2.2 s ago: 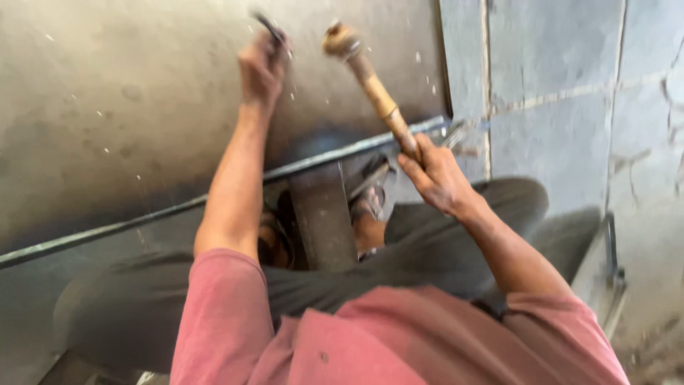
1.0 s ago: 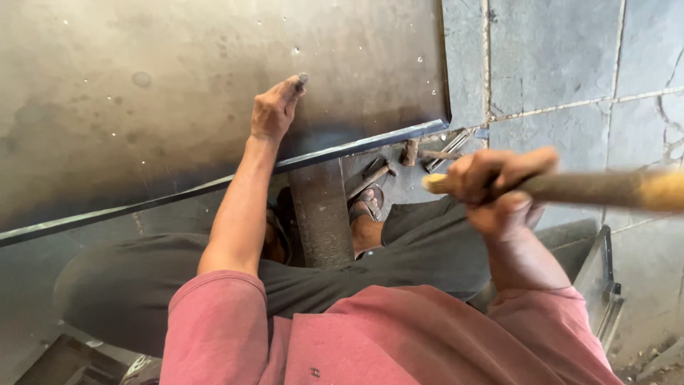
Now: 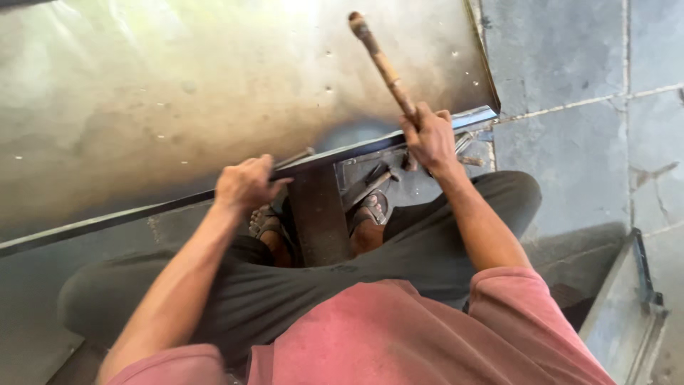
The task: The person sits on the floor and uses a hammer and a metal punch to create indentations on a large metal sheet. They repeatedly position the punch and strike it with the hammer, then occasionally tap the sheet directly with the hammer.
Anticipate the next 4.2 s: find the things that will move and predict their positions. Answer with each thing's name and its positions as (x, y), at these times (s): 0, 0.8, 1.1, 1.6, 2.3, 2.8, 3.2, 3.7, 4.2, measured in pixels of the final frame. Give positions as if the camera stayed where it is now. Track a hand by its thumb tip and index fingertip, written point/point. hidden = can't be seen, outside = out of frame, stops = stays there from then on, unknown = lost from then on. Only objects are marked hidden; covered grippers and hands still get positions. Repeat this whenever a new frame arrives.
hammer with bamboo handle: (394, 86) (379, 103) (371, 105) (440, 67) (392, 132) (364, 172) (349, 176) (364, 164) (347, 174)
thin metal punch: (286, 163) (280, 158) (282, 166) (334, 127) (306, 137) (306, 148) (304, 153) (310, 153) (302, 152)
large metal sheet with folded edges: (230, 91) (235, 83) (237, 80) (225, 89) (256, 99) stops
left hand: (289, 176)/(266, 166) (286, 178)/(265, 168) (289, 178)/(266, 169) (342, 138)/(326, 123) (309, 151)/(300, 134) (307, 152)/(309, 146) stops
right hand: (402, 118)/(412, 119) (388, 133)/(398, 132) (379, 135)/(387, 135) (437, 95)/(448, 98) (388, 166)/(388, 160) (377, 201)/(385, 195) (367, 202)/(379, 193) stops

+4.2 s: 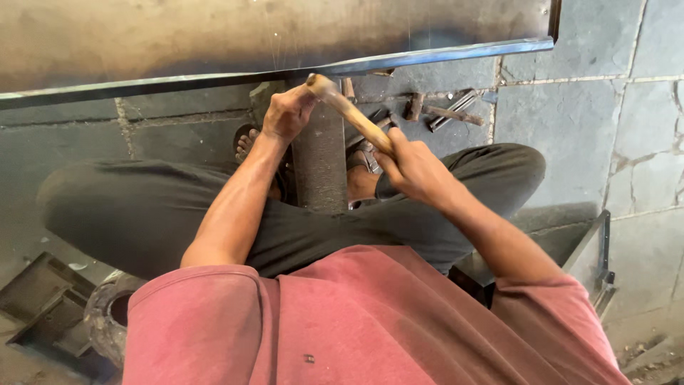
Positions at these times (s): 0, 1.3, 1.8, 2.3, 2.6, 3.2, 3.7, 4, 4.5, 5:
hammer with bamboo handle: (363, 125) (370, 111) (341, 115) (346, 111) (346, 114) (350, 114) (345, 117) (349, 115) (346, 126) (344, 121)
thin metal punch: (310, 97) (288, 109) (279, 106) (285, 116) (285, 118) (281, 112) (282, 109) (281, 109) (279, 117) (278, 111)
left hand: (319, 95)/(318, 85) (287, 114)/(277, 107) (278, 110)/(271, 109) (284, 107)/(277, 99) (282, 107)/(275, 108) (279, 103)/(271, 109) (281, 102)/(272, 111) (278, 99)/(270, 105) (281, 93)/(264, 97) (283, 92)/(264, 104)
right hand: (384, 157)/(396, 148) (374, 139)/(378, 134) (356, 142)/(355, 112) (359, 135)/(360, 107) (358, 137)/(358, 108) (358, 141)/(360, 113) (357, 143)/(358, 115) (359, 142)/(360, 114) (358, 147)/(356, 119) (355, 147)/(354, 120)

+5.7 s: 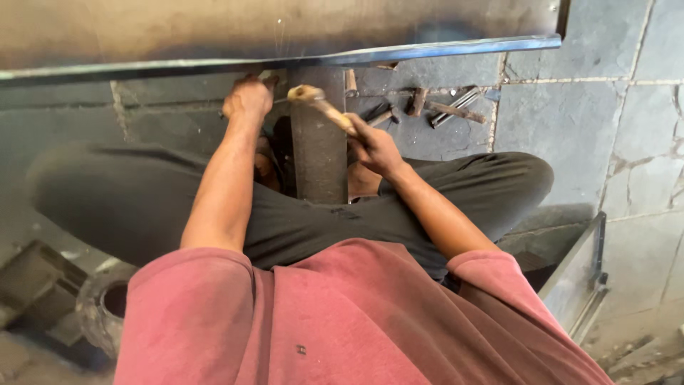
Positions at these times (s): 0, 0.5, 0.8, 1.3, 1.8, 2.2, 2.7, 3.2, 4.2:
hammer with bamboo handle: (338, 117) (359, 110) (382, 105) (372, 118) (393, 79) (371, 53) (399, 66) (425, 47) (614, 178)
thin metal punch: (274, 103) (293, 83) (315, 92) (320, 92) (277, 87) (269, 57) (246, 25) (306, 15) (333, 33)
large metal sheet with folded edges: (267, 19) (267, 19) (267, 19) (267, 19) (267, 19) outside outside outside (299, 12)
left hand: (273, 79)/(256, 87) (301, 92)/(297, 87) (321, 93)/(318, 88) (322, 91)/(325, 85) (289, 101)/(284, 92) (239, 56)/(259, 62) (266, 46)/(246, 22) (323, 28)/(319, 23) (335, 39)/(335, 31)
right hand: (350, 141)/(350, 114) (369, 141)/(371, 109) (391, 137)/(397, 98) (390, 152)/(389, 115) (390, 109)/(402, 107) (366, 80)/(379, 74) (392, 89)/(408, 72) (417, 77)/(428, 66) (490, 161)/(471, 150)

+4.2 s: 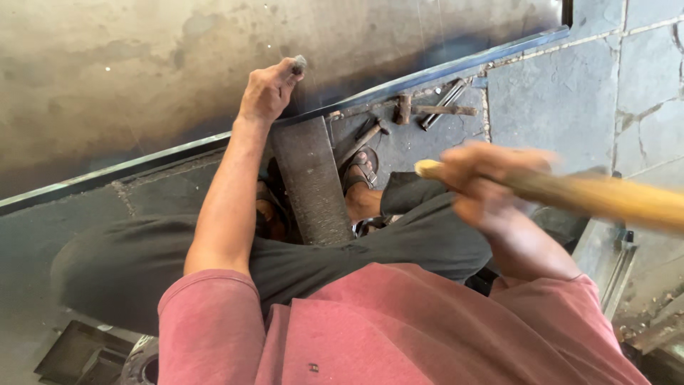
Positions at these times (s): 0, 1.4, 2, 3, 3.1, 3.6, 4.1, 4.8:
hammer with bamboo handle: (598, 198) (569, 134) (337, 74) (382, 62) (444, 39) (404, 45) (379, 97) (380, 70)
thin metal punch: (297, 67) (276, 42) (182, 25) outside outside outside outside outside
large metal sheet with folded edges: (262, 51) (262, 51) (258, 45) (249, 62) stops
left hand: (300, 72)/(298, 64) (280, 48)/(274, 38) (211, 22)/(202, 18) outside outside outside outside outside
right hand: (469, 193)/(449, 178) (410, 132)/(422, 140) (356, 109)/(368, 105) (396, 114)/(402, 119) (426, 100)/(430, 104) (407, 109)/(416, 105) (389, 143)/(394, 147) (387, 122)/(391, 126)

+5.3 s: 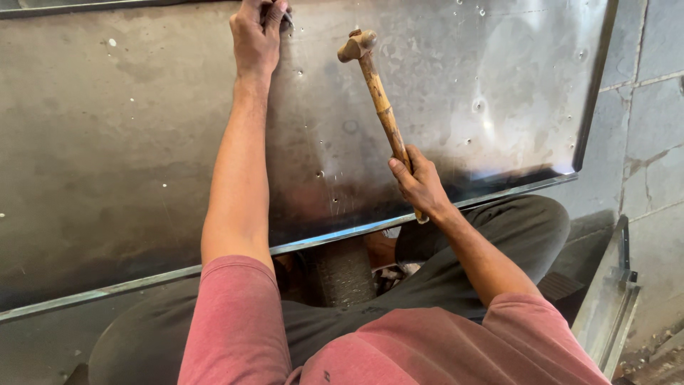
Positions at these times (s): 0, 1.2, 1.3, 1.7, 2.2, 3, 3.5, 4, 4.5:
hammer with bamboo handle: (385, 113) (390, 78) (408, 87) (341, 186) (434, 118) (459, 107) (375, 115) (397, 62) (434, 26)
thin metal punch: (283, 13) (284, 23) (277, 6) (238, 188) (293, 194) (241, 5) outside hidden hidden
large metal sheet with folded edges: (284, 122) (284, 122) (284, 122) (294, 127) (343, 112) (294, 99) (300, 102) stops
left hand: (282, 0)/(277, 0) (292, 21)/(285, 4) (287, 15)/(283, 7) (243, 226)/(219, 197) (296, 212)/(272, 199) outside outside unknown
right hand: (391, 160)/(395, 165) (410, 134)/(423, 131) (416, 162)/(423, 157) (361, 217)/(374, 212) (450, 161)/(464, 160) (466, 148)/(472, 149) (388, 160)/(394, 164) (411, 128)/(413, 131) (421, 112)/(427, 113)

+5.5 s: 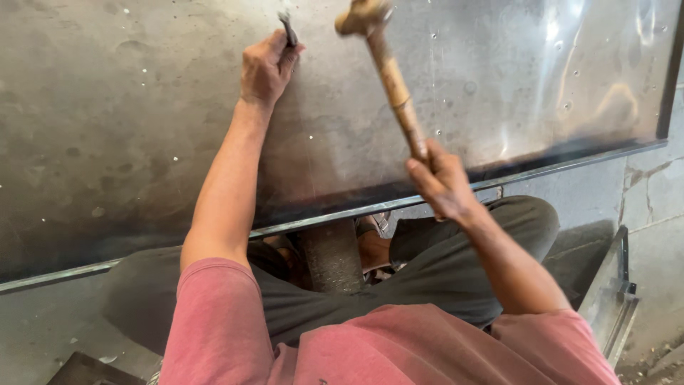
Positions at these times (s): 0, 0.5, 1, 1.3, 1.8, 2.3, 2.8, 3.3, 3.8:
hammer with bamboo handle: (400, 103) (403, 109) (378, 154) (389, 118) (394, 97) (400, 131) (384, 140) (397, 112) (455, 85)
thin metal punch: (290, 32) (277, 26) (218, 26) (248, 55) (282, 68) (296, 74) (318, 92) (292, 156) hidden
large metal sheet with folded edges: (315, 96) (315, 96) (311, 95) (323, 82) (306, 79) (308, 87) (308, 87) (303, 87) (329, 76)
left hand: (303, 43)/(290, 40) (292, 34)/(285, 35) (254, 24)/(249, 21) (274, 59)/(269, 57) (303, 81)/(295, 79) (311, 91)/(303, 88) (316, 99)/(313, 91) (298, 184)/(272, 157) (338, 181)/(321, 168)
right hand: (415, 162)/(418, 163) (414, 159)/(424, 159) (399, 184)/(411, 183) (406, 156)/(421, 157) (402, 137)/(416, 140) (397, 167)/(400, 166) (420, 184)/(429, 185) (399, 146)/(407, 147) (452, 123)/(461, 126)

